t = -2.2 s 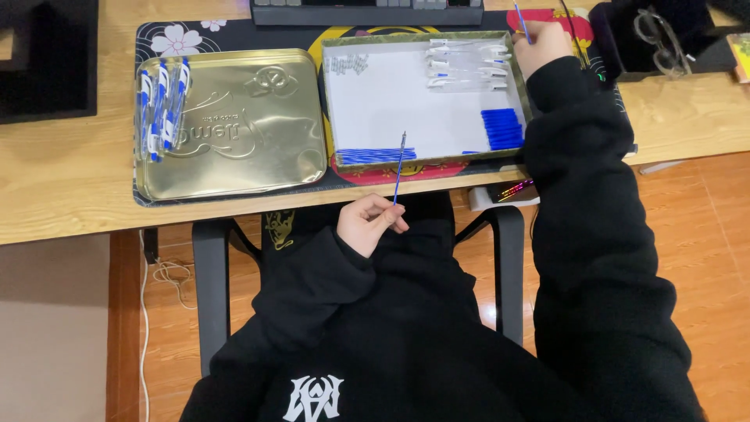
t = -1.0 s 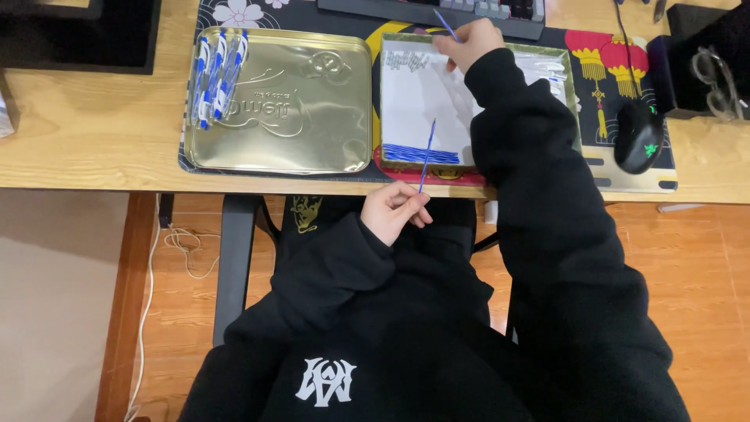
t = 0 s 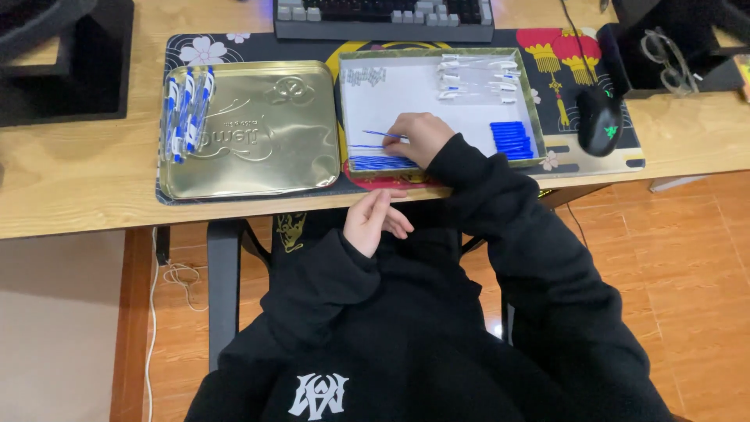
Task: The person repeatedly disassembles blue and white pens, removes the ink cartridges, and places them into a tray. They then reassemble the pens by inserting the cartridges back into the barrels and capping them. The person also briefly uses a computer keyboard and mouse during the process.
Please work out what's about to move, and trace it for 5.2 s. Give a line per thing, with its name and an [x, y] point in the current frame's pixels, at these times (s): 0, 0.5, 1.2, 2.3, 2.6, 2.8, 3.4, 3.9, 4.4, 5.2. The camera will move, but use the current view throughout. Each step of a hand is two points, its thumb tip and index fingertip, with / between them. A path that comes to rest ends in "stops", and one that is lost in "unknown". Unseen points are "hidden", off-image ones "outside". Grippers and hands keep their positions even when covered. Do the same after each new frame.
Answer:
blue ink refill: [387, 135] [384, 144] [413, 133] [408, 142] [410, 142] [416, 142] [441, 180] [457, 194] [452, 203] [436, 222]
clear pen with white clip: [202, 109] [202, 109] [202, 109] [207, 103] [228, 107] [351, 134] [412, 191] [404, 190] [384, 195] [393, 200]
left hand: [384, 192]/[405, 193] [381, 190]/[402, 188] [244, 143]/[229, 135] [218, 142]/[205, 140] [219, 137]/[213, 140] [307, 165]/[303, 162] [395, 202]/[403, 188] [396, 201]/[401, 189] [382, 192]/[387, 183] [388, 198]/[378, 185]
right hand: [386, 149]/[386, 144] [382, 150]/[385, 150] [403, 135]/[401, 138] [400, 143]/[394, 144] [401, 140]/[396, 142] [405, 142]/[401, 127] [434, 189]/[421, 186] [434, 190]/[420, 191] [433, 196]/[418, 189] [410, 209]/[403, 201]

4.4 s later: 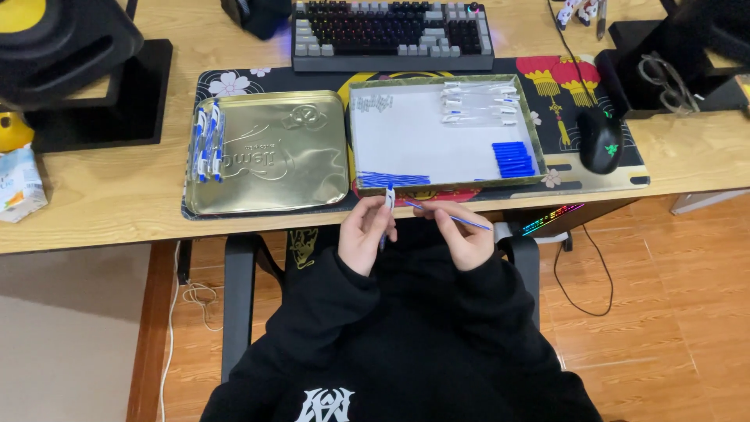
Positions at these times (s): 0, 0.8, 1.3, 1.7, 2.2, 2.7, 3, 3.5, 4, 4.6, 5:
blue ink refill: [450, 217] [434, 234] [450, 216] [447, 224] [514, 191] [538, 170] [536, 168] [548, 179] [465, 217] [507, 130] [533, 59]
clear pen with white clip: [387, 211] [394, 214] [405, 223] [412, 229] [419, 228] [414, 229] [413, 227] [407, 229] [423, 213] [456, 134] [489, 72]
small blue pen button: hidden hidden hidden [423, 221] [484, 180] [518, 167] [516, 169] hidden hidden hidden hidden
left hand: [386, 208]/[391, 200] [392, 215]/[383, 202] [411, 228]/[404, 211] [422, 238]/[412, 222] [419, 233]/[418, 224] [416, 230]/[417, 221] [415, 229]/[416, 220] [410, 227]/[408, 208] [389, 211]/[392, 200] [410, 227]/[416, 222] [406, 224]/[415, 221]
right hand: [433, 211]/[418, 205] [410, 222]/[403, 215] [443, 210]/[424, 202] [415, 226]/[416, 214] [481, 179]/[476, 174] [518, 168]/[517, 161] [517, 171]/[514, 166] [519, 171]/[513, 166] [447, 223]/[440, 207] [453, 137]/[454, 123] [497, 71]/[478, 64]

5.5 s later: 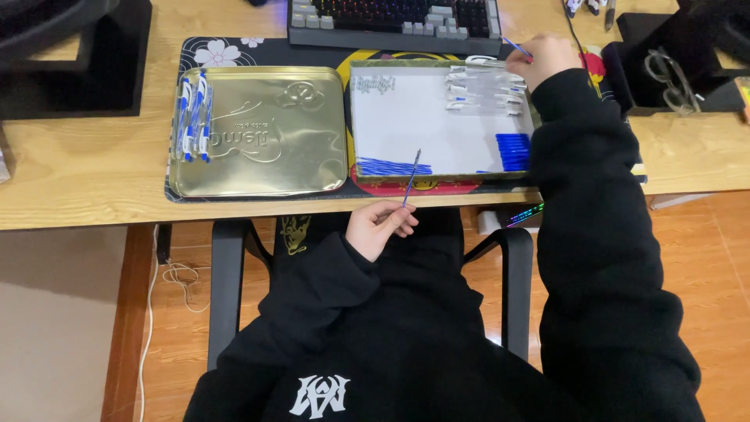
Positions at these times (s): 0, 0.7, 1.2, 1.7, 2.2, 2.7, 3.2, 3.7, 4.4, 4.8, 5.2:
blue ink refill: [518, 48] [481, 72] [422, 59] [393, 109] [396, 126] [388, 143] [390, 145] [390, 145] [433, 143] [461, 219] [474, 212]
blue ink refill: [411, 181] [410, 177] [402, 170] [377, 158] [386, 138] [379, 153] hidden hidden hidden hidden hidden
clear pen with white clip: [205, 115] [205, 115] [205, 115] [205, 115] [205, 115] [205, 115] [205, 115] [205, 115] [254, 108] [396, 214] [407, 216]
small metal spring: [418, 156] [416, 151] [409, 87] hidden hidden hidden hidden hidden hidden hidden hidden
left hand: [406, 210]/[415, 210] [405, 207]/[413, 206] [400, 202]/[408, 202] [384, 193]/[400, 192] [386, 196]/[405, 195] [385, 194]/[405, 200] [350, 182]/[371, 183] [248, 148]/[231, 136] [255, 150]/[245, 126] [391, 213]/[384, 185] [396, 203]/[396, 179]
right hand: [507, 62]/[511, 62] [462, 86]/[454, 92] [407, 85]/[408, 86] [378, 120]/[373, 131] [389, 146]/[387, 138] [383, 156]/[383, 152] [384, 158]/[384, 154] [387, 154]/[389, 152] [417, 145]/[412, 145] [422, 215]/[418, 207] [473, 199]/[437, 204]

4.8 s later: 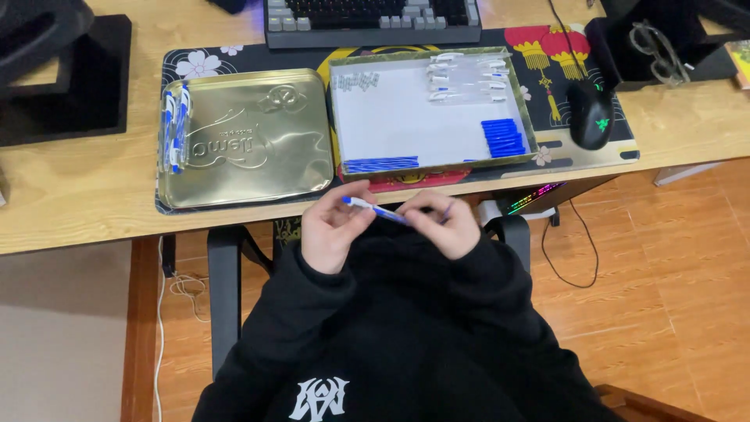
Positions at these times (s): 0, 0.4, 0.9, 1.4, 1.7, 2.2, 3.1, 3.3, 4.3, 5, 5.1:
blue ink refill: [446, 211] [457, 202] [433, 222] [444, 214] [455, 197] [454, 208] [527, 135] [528, 143] [452, 219] [441, 139] [471, 106]
clear pen with white clip: [381, 211] [393, 212] [386, 202] [391, 216] [396, 216] [417, 224] [411, 228] [411, 226] [404, 207] [409, 143] [434, 108]
small blue pen button: hidden hidden hidden hidden hidden [422, 210] [508, 146] [506, 150] hidden hidden hidden
left hand: [375, 211]/[365, 183] [379, 200]/[379, 176] [378, 199]/[377, 176] [387, 210]/[386, 191] [401, 215]/[397, 197] [416, 230]/[422, 220] [413, 228]/[421, 216] [413, 228]/[421, 216] [378, 200]/[378, 187] [391, 209]/[398, 202] [391, 209]/[399, 203]
right hand: [407, 210]/[403, 202] [454, 189]/[420, 198] [409, 207]/[394, 201] [419, 204]/[398, 207] [435, 199]/[418, 192] [423, 208]/[419, 205] [511, 145]/[509, 139] [511, 152]/[509, 147] [436, 224]/[424, 204] [401, 148]/[401, 140] [425, 117]/[428, 112]

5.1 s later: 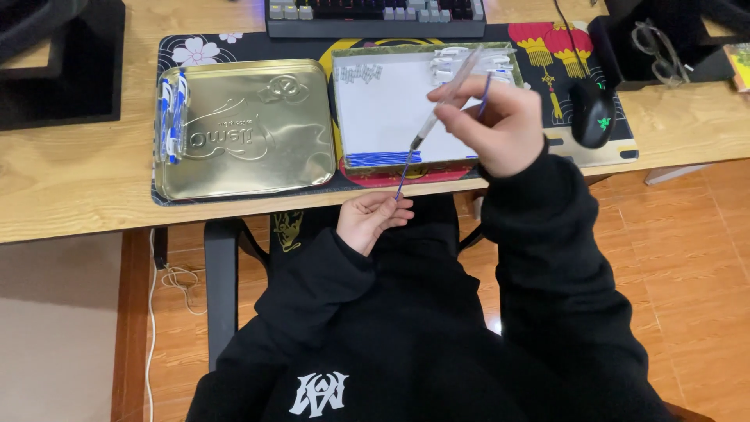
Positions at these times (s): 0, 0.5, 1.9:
blue ink refill: [484, 96] [570, 26] [473, 87]
clear pen with white clip: [446, 97] [526, 52] [461, 97]
right hand: [437, 106]/[440, 102] [529, 30]/[526, 25] [467, 107]/[478, 102]

